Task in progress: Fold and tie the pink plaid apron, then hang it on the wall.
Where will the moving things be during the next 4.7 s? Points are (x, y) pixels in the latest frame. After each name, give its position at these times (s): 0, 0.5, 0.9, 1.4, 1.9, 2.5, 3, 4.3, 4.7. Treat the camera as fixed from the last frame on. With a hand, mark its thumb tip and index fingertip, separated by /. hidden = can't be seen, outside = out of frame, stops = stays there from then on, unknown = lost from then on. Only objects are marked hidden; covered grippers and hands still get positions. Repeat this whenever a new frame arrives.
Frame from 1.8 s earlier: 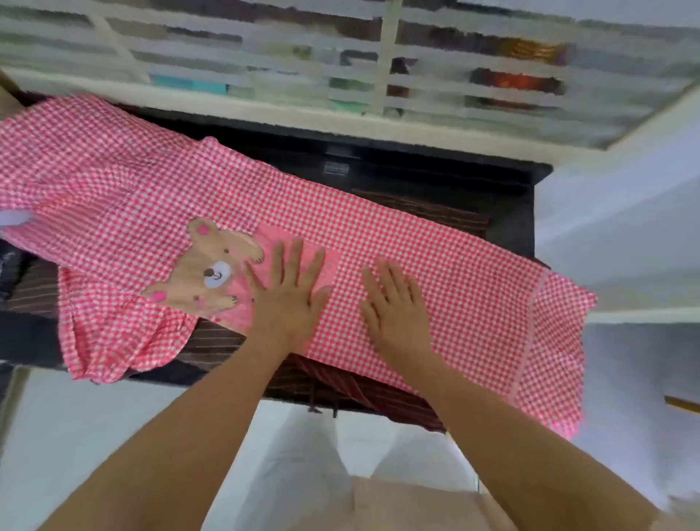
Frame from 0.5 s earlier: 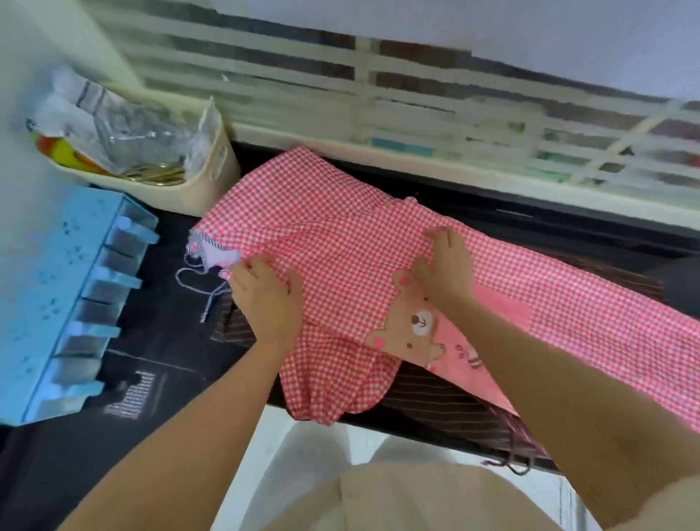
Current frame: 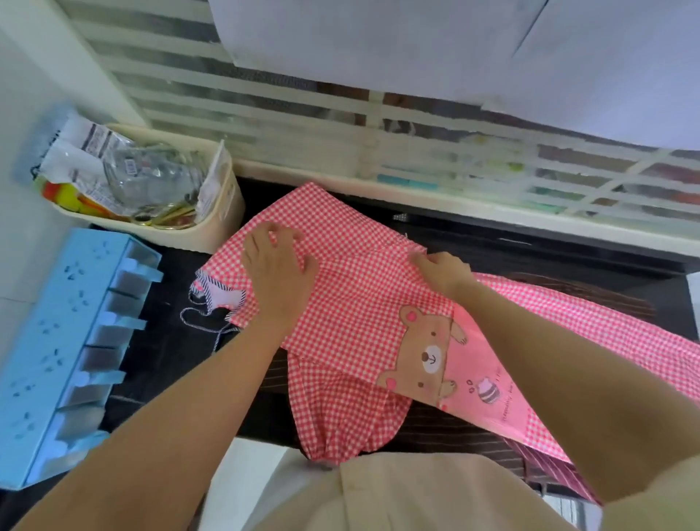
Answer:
pink plaid apron with bear patches: (448, 328) (443, 333) (434, 324) (434, 327) (439, 331) (449, 337) (449, 337) (442, 341) (452, 343)
left hand: (305, 255)/(294, 237) (320, 244)/(318, 248) (311, 259)/(314, 252) (293, 259)/(282, 272) (290, 240)/(270, 212) (390, 308)/(387, 267) (364, 320)/(349, 313) (350, 314)/(347, 317) (354, 319)/(349, 319)
right hand: (409, 250)/(417, 271) (405, 224)/(387, 254) (400, 236)/(394, 230) (408, 246)/(398, 230) (443, 253)/(446, 234) (473, 247)/(448, 246) (527, 378)/(508, 361) (501, 384)/(498, 367) (546, 392)/(533, 388)

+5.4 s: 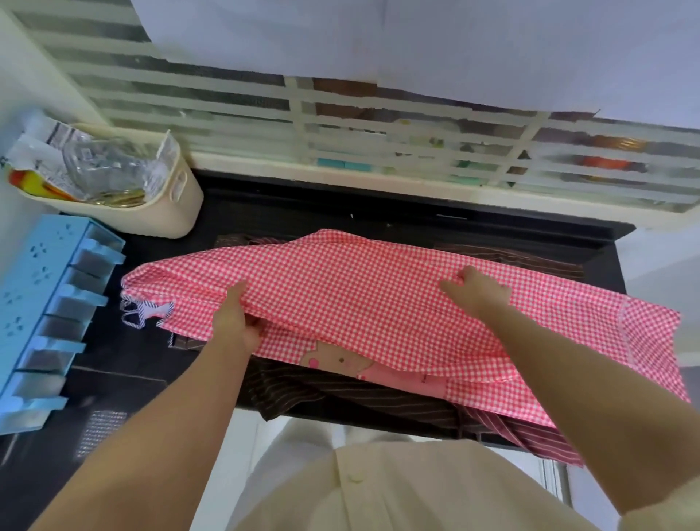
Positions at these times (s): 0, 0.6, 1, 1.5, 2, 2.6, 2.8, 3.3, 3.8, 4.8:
pink plaid apron with bear patches: (394, 312) (362, 307) (361, 305) (349, 285) (337, 282) (341, 285) (354, 289) (366, 301) (373, 299) (393, 305)
left hand: (255, 282)/(245, 294) (199, 280)/(195, 285) (191, 284)/(184, 281) (166, 281)/(169, 280) (167, 270)/(172, 270) (145, 263)/(175, 265) (169, 279)/(170, 278) (257, 287)/(258, 278) (262, 315)/(260, 313) (373, 351)/(379, 312)
right hand: (439, 278)/(460, 274) (312, 221)/(324, 232) (318, 227)/(328, 226) (205, 279)/(211, 254) (192, 265)/(195, 239) (202, 298)/(188, 277) (214, 305)/(198, 281) (282, 298)/(285, 306) (338, 338)/(340, 338) (512, 344)/(516, 346)

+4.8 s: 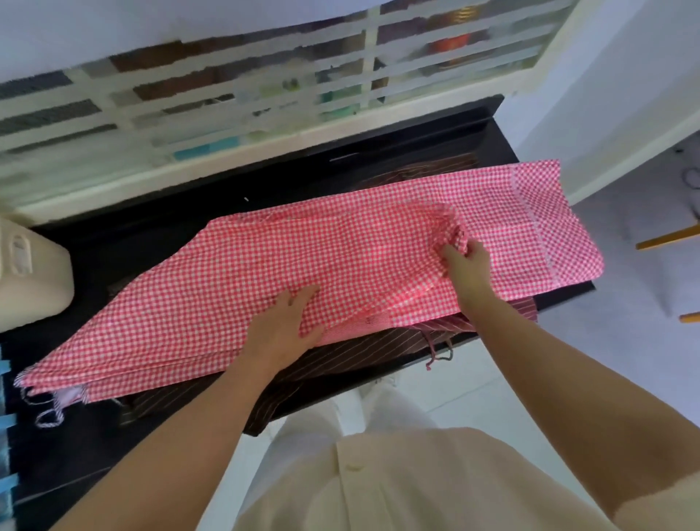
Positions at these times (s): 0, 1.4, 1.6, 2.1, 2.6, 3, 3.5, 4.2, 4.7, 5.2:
pink plaid apron with bear patches: (323, 268) (321, 275) (318, 278) (326, 274) (336, 268) (339, 267) (296, 275) (265, 286) (261, 283) (239, 285)
left hand: (324, 320)/(313, 281) (191, 338)/(192, 341) (185, 343)/(182, 344) (404, 287)/(399, 256) (461, 293)/(433, 267) (466, 313)/(440, 256) (423, 291)/(408, 285) (355, 287)/(361, 278) (267, 302)/(280, 295) (138, 345)/(122, 348)
right hand: (440, 250)/(445, 251) (282, 292)/(283, 260) (282, 292)/(286, 263) (499, 266)/(493, 258) (535, 256)/(534, 264) (539, 248)/(529, 246) (353, 252)/(344, 230) (375, 328)/(374, 254) (359, 325)/(356, 261) (312, 312)/(322, 263)

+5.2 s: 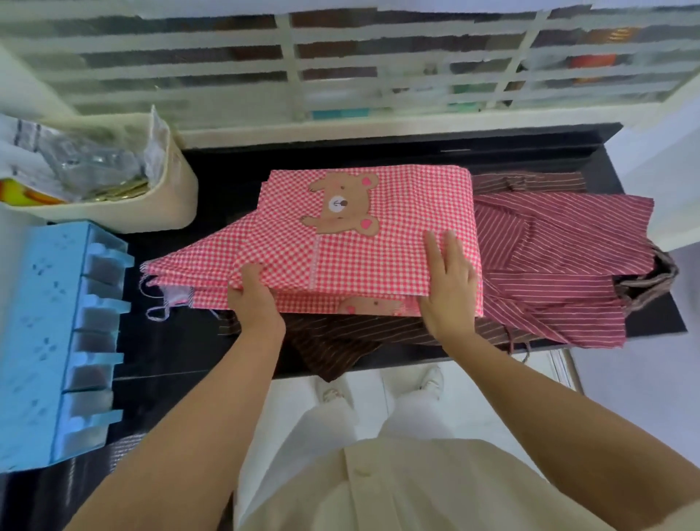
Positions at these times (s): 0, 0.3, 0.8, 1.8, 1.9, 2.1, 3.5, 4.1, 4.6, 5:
pink plaid apron with bear patches: (345, 241) (311, 250) (296, 253) (377, 251) (413, 257) (438, 259) (430, 265) (433, 264) (433, 264) (426, 266)
left hand: (261, 266)/(241, 267) (202, 297)/(200, 292) (158, 316)/(159, 307) (363, 282)/(350, 260) (399, 286)/(389, 263) (424, 285)/(418, 266) (301, 277)/(278, 288) (398, 280)/(383, 246) (464, 281)/(440, 249) (483, 288)/(460, 259)
right hand: (411, 279)/(433, 236) (358, 298)/(354, 259) (323, 319)/(302, 279) (498, 238)/(495, 240) (542, 242)/(543, 248) (567, 241)/(582, 225) (383, 265)/(389, 234) (407, 255)/(412, 222) (495, 265)/(495, 234) (543, 249)/(549, 240)

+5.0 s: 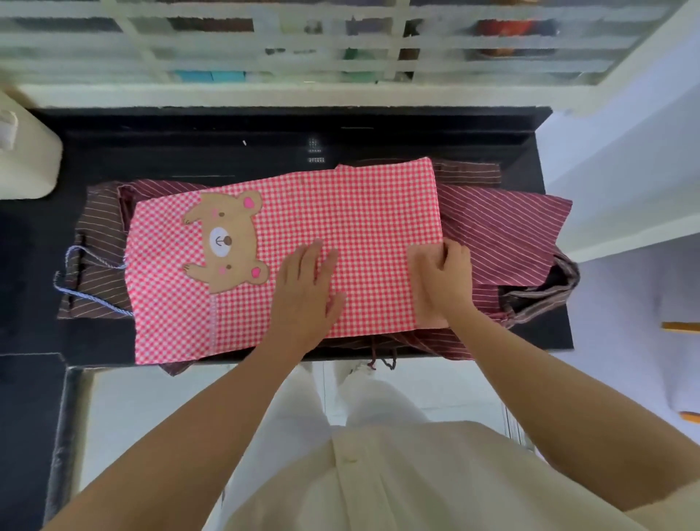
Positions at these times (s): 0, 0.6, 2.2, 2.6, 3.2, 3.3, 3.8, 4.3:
pink plaid apron with bear patches: (284, 261) (288, 275) hidden (390, 366) (447, 524) (419, 473) (338, 264) (323, 262)
left hand: (344, 288)/(331, 253) (386, 337)/(376, 292) unknown
right hand: (423, 249)/(440, 239) (409, 285)/(409, 287) unknown

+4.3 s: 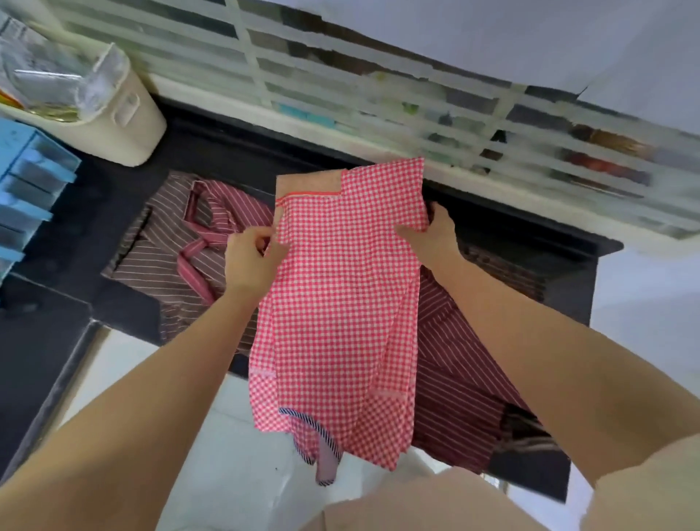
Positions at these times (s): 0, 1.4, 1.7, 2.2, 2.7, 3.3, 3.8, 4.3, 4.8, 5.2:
pink plaid apron with bear patches: (341, 312) (331, 313) (329, 312) (326, 322) (323, 335) (323, 343) (324, 320) (311, 360) (304, 353) (329, 298)
left hand: (284, 240)/(276, 241) (264, 369)/(243, 357) (271, 406)/(264, 412) (263, 430)/(273, 436) (278, 482)/(275, 484) (253, 419)/(253, 428) (275, 410)/(279, 406) (256, 436)/(266, 433) (246, 385)/(281, 398) (288, 286)/(323, 294)
right hand: (395, 224)/(431, 206) (392, 378)/(414, 374) (381, 414)/(399, 406) (302, 480)/(313, 438) (258, 489)/(246, 499) (410, 448)/(404, 483) (375, 389)/(390, 389) (356, 412)/(357, 375) (297, 366)/(304, 387) (392, 339)/(382, 343)

